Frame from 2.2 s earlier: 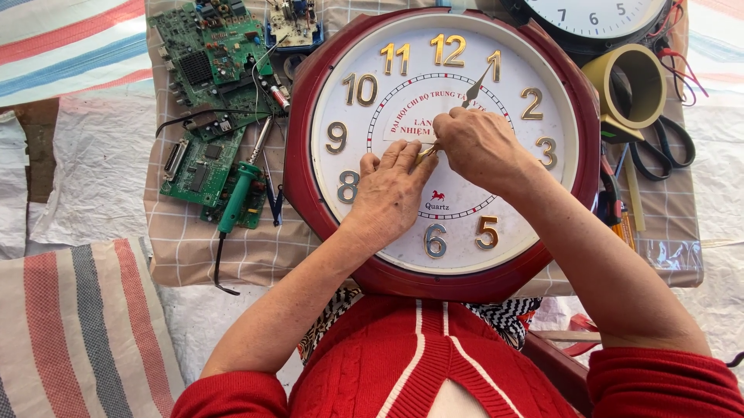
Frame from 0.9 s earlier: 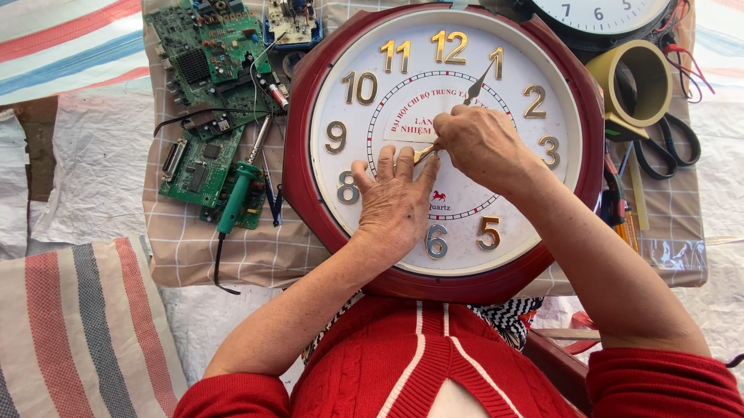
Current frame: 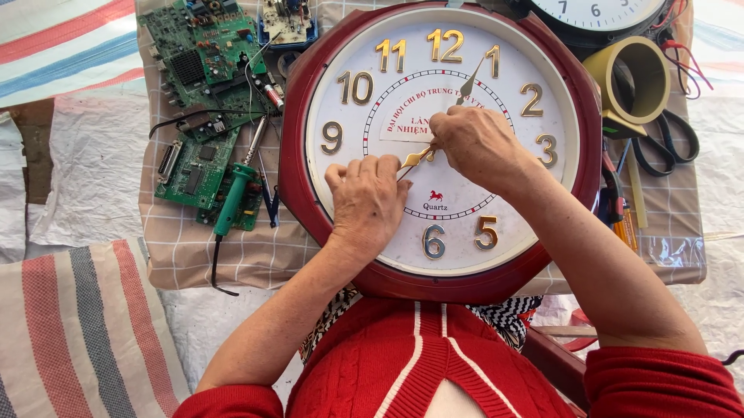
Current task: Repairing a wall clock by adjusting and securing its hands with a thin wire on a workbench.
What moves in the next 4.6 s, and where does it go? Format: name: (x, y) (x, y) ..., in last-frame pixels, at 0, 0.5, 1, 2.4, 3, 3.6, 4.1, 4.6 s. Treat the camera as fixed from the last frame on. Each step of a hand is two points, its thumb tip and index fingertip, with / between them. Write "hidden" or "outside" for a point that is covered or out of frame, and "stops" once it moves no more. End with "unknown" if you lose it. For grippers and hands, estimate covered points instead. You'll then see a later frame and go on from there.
left hand: (406, 187)/(396, 171) (396, 186)/(390, 182) (387, 182)/(385, 178) (380, 196)/(366, 195) (376, 202)/(366, 194) (387, 192)/(384, 188) (405, 191)/(399, 189) (414, 180)/(403, 152)

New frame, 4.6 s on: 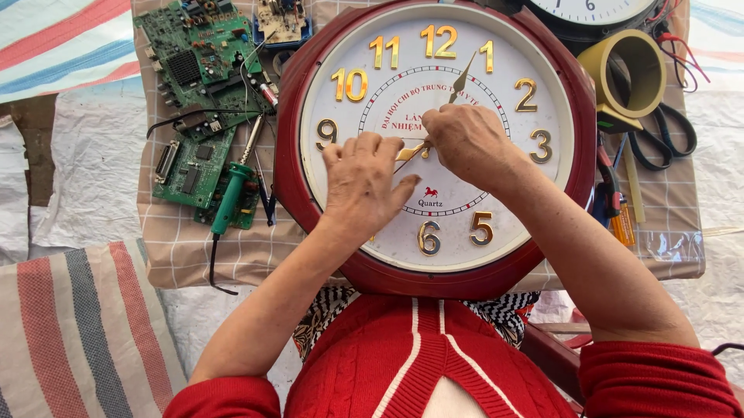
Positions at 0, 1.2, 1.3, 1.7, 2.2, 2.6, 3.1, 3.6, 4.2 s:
long gold minute hand: (459, 84) (458, 85) (457, 86) (452, 84) (460, 85) (472, 92) (475, 94) stops
left hand: (409, 177)/(397, 149) (418, 164)/(409, 149) (411, 165)/(404, 152) (425, 157)/(413, 148) (432, 151)/(421, 140) (430, 150)/(420, 139) (428, 146)/(419, 143) (427, 147)/(419, 146) (427, 151)/(426, 141)

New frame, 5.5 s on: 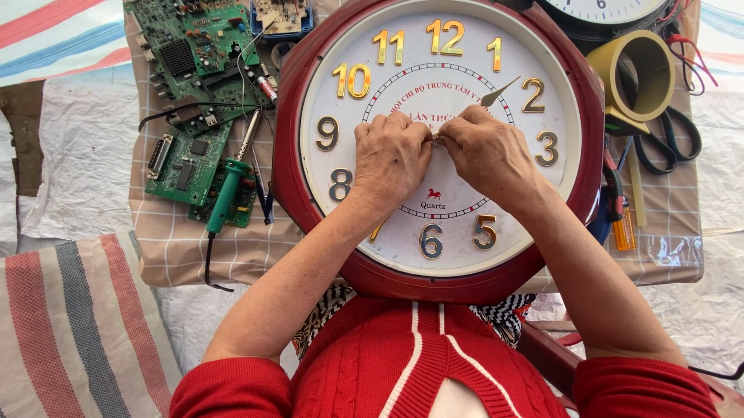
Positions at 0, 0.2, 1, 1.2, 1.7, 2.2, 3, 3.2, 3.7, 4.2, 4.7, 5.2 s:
right hand: (446, 137)/(442, 135) (444, 133)/(439, 131) (448, 135)/(441, 131) (452, 134)/(446, 129) (446, 136)/(444, 133) (440, 144)/(448, 147) (467, 144)/(466, 133) (465, 140)/(461, 128) (459, 139)/(456, 129) (453, 132)/(450, 128) (444, 140)/(438, 136) (439, 140)/(433, 137)

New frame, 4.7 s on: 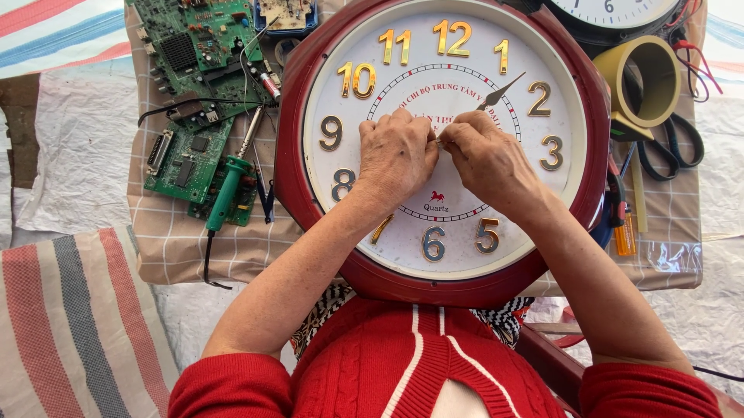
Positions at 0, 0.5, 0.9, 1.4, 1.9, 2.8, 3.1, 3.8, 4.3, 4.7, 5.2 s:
right hand: (449, 142)/(443, 138) (444, 141)/(438, 138) (445, 142)/(439, 140) (443, 140)/(435, 138) (445, 139)/(440, 137) (447, 139)/(442, 139) (449, 142)/(440, 140) (456, 140)/(441, 134) (452, 137)/(441, 132) (449, 138)/(440, 132) (464, 131)/(461, 124)

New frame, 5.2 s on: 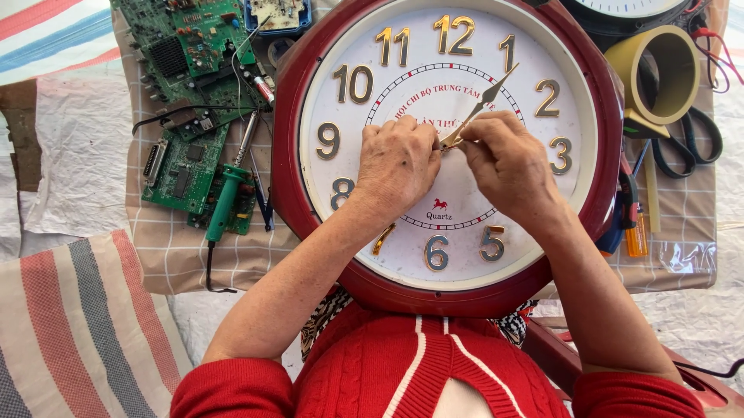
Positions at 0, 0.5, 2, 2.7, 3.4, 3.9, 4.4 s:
thin red second hand: hidden (467, 173) (483, 207) (483, 219) (474, 221) stops
left hand: (437, 149)/(428, 152) (450, 181)/(459, 177) (474, 223)/(478, 208) (479, 223)/(481, 217) (466, 226)/(470, 229) stops
right hand: (466, 140)/(463, 133) (495, 187)/(501, 179) (487, 209)/(492, 209) (489, 222)/(493, 225) (481, 235)/(483, 234) (478, 234)/(478, 228) (482, 230)/(486, 229)

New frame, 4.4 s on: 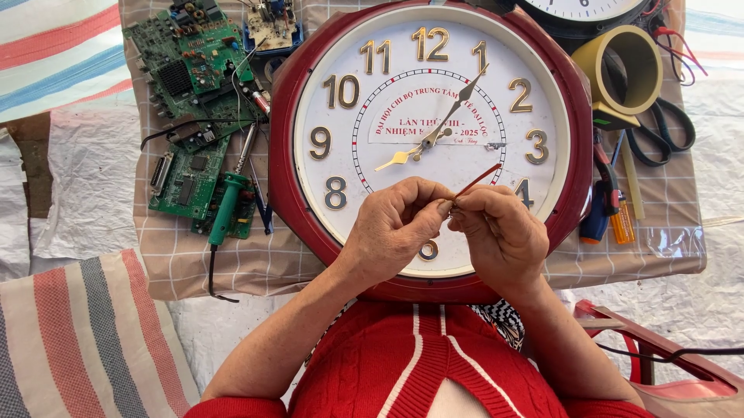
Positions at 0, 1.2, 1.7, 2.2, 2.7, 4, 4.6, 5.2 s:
thin red second hand: (452, 201) (458, 196) (459, 200) (462, 207) (466, 215) (451, 192) (442, 180) (441, 170)
left hand: (444, 206)/(451, 205) (447, 204)/(459, 193) (446, 204)/(457, 198) (451, 213)/(457, 210) (458, 222)/(461, 213) (445, 192)/(445, 193) (436, 179)/(436, 185) (433, 174)/(435, 171)
right hand: (460, 208)/(463, 205) (463, 203)/(472, 197) (464, 203)/(471, 195) (466, 206)/(473, 201) (466, 216)/(470, 208) (457, 192)/(451, 188) (444, 186)/(446, 180) (442, 169)/(447, 167)

